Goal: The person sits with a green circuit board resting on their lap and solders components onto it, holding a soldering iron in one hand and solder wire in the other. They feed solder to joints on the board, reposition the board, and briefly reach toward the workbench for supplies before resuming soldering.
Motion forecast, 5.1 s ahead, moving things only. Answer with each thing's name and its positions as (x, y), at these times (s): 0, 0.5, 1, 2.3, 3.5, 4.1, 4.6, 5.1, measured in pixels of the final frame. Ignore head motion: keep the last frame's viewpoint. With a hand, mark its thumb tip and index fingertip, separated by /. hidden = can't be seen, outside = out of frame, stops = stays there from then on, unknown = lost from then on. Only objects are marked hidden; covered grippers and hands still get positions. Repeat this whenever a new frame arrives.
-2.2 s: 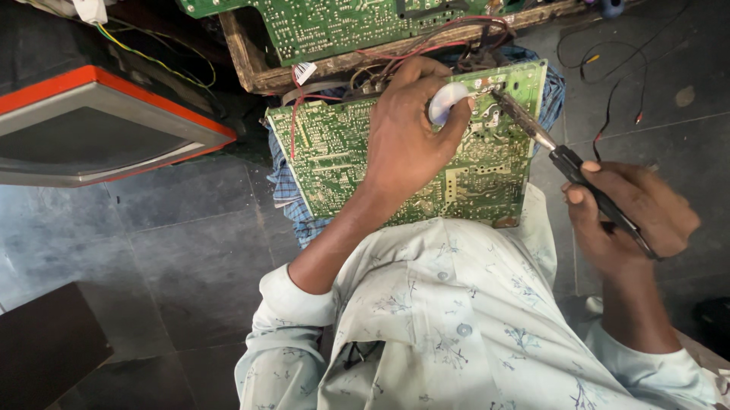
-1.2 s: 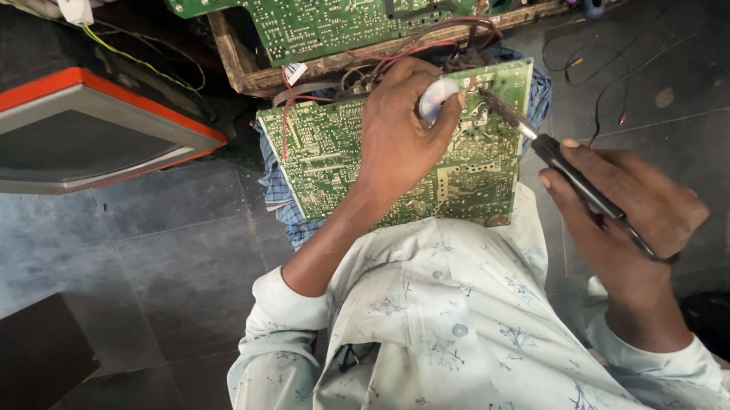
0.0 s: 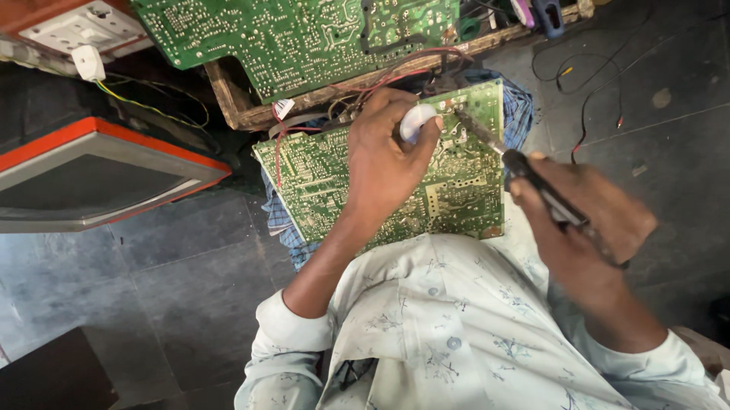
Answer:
black-handled soldering iron: (519, 166) (529, 158) (535, 158) (541, 160) (544, 157) (540, 156) (527, 157) (528, 154)
small white solder wire spool: (416, 122) (416, 123) (420, 122) (427, 130) (426, 111) stops
left hand: (435, 119)/(426, 115) (436, 119)/(427, 116) (438, 123)/(431, 116) (443, 136)/(434, 130) (442, 112)/(435, 108) (440, 114)/(435, 109) stops
right hand: (515, 173)/(536, 153) (528, 165)/(546, 147) (535, 168)/(555, 147) (544, 174)/(565, 151) (552, 170)/(570, 148) (545, 166)/(561, 152) (527, 176)/(543, 150) (523, 164)/(542, 147)

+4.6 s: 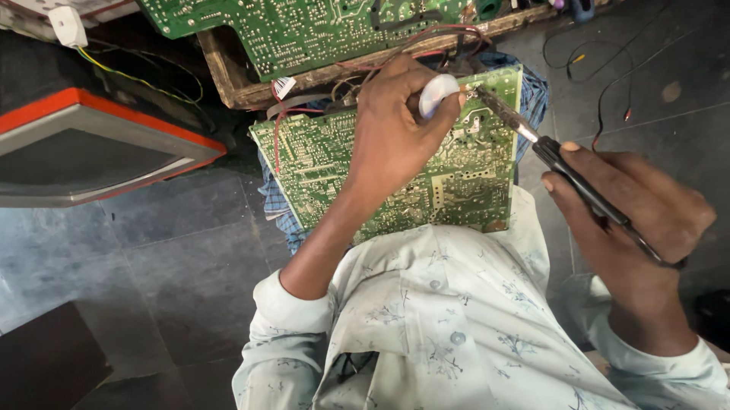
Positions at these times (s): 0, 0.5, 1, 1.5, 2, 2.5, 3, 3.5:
black-handled soldering iron: (551, 153) (554, 150) (555, 149) (565, 141) (559, 146) (579, 141) stops
small white solder wire spool: (437, 95) (436, 94) (437, 92) (437, 92) (437, 93) (440, 94) (447, 101) (449, 105)
left hand: (458, 98)/(449, 93) (459, 97)/(444, 94) (460, 94)/(446, 92) (460, 93)/(444, 90) (458, 94)/(445, 91) (462, 102)/(453, 90) (465, 112)/(456, 91) (467, 116)/(460, 93)
right hand: (549, 173)/(571, 146) (547, 161)/(570, 143) (550, 157)/(570, 137) (569, 148)/(589, 127) (555, 160)/(579, 133) (583, 151)/(602, 126) stops

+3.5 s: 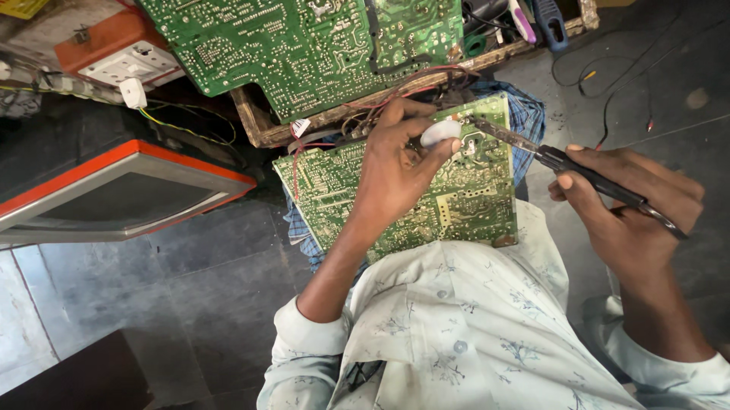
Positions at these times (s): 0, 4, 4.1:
black-handled soldering iron: (553, 158) (670, 147) (646, 156)
right hand: (559, 167)/(569, 146) (696, 181)/(673, 167) (672, 189)/(665, 171)

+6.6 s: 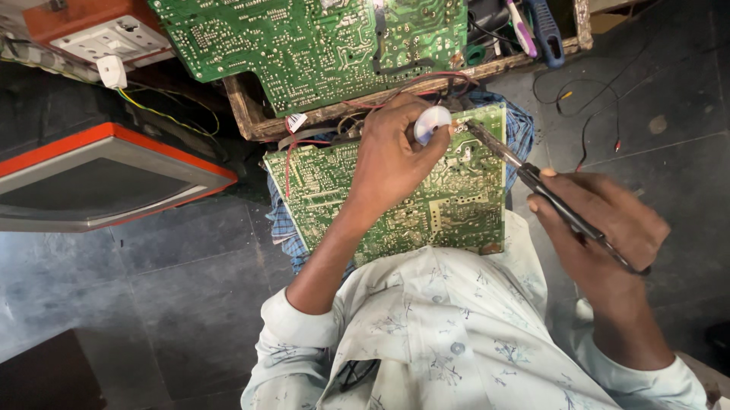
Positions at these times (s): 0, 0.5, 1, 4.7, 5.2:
black-handled soldering iron: (534, 179) (535, 175) (551, 168) hidden (576, 182)
right hand: (530, 195)/(549, 170) (535, 191)/(553, 165) (556, 175)/(570, 155) (720, 37)/(689, 38) (583, 197)/(597, 183)

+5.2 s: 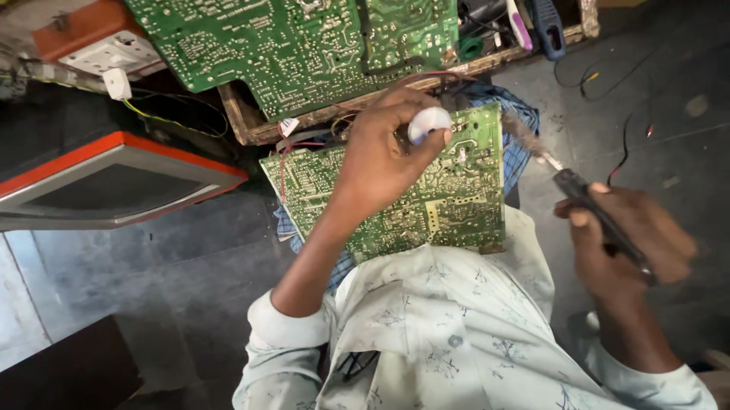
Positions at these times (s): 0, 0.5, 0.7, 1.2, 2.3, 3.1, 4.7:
black-handled soldering iron: (571, 184) (532, 194) (527, 193) (525, 191) (523, 184) (528, 185) (576, 136)
small white solder wire spool: (429, 124) (423, 128) (422, 128) (421, 128) (422, 129) (422, 132) (232, 212)
left hand: (444, 135)/(438, 123) (437, 137)/(437, 128) (436, 136)/(434, 127) (435, 137)/(433, 128) (438, 134)/(434, 124) (435, 141)/(434, 130) (234, 202)/(232, 205)
right hand: (578, 200)/(593, 186) (539, 208)/(554, 192) (534, 207)/(548, 191) (532, 208)/(545, 192) (524, 203)/(542, 177) (532, 198)/(548, 176) (644, 201)/(649, 192)

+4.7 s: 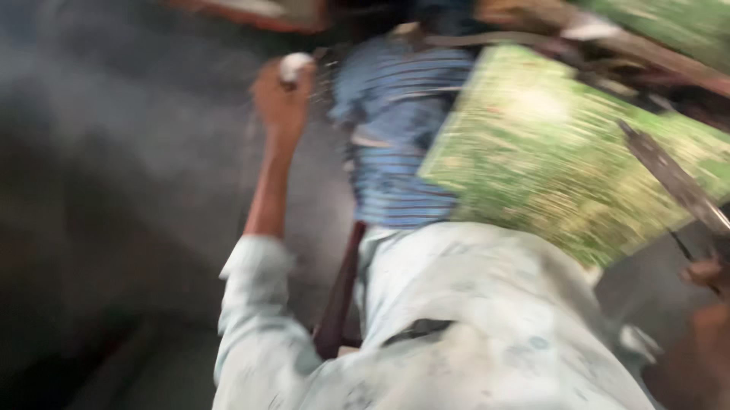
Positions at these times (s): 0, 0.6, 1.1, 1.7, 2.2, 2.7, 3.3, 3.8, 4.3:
black-handled soldering iron: (707, 214) outside (703, 256) (703, 252) outside outside outside (727, 256) outside
small white solder wire spool: (297, 67) (681, 158) (666, 148) (670, 148) (678, 148) (676, 148) stops
left hand: (312, 56)/(299, 57) (688, 174)/(690, 156) (673, 161)/(683, 149) (677, 160)/(689, 149) (685, 161)/(691, 152) (684, 161)/(690, 152) (685, 160)/(687, 150) (683, 161)/(683, 148) (678, 166)/(682, 154)
right hand: outside/(729, 288) outside (700, 269)/(729, 262) (688, 265)/(726, 260) (722, 262)/outside outside outside (704, 267)/outside (724, 266)/outside

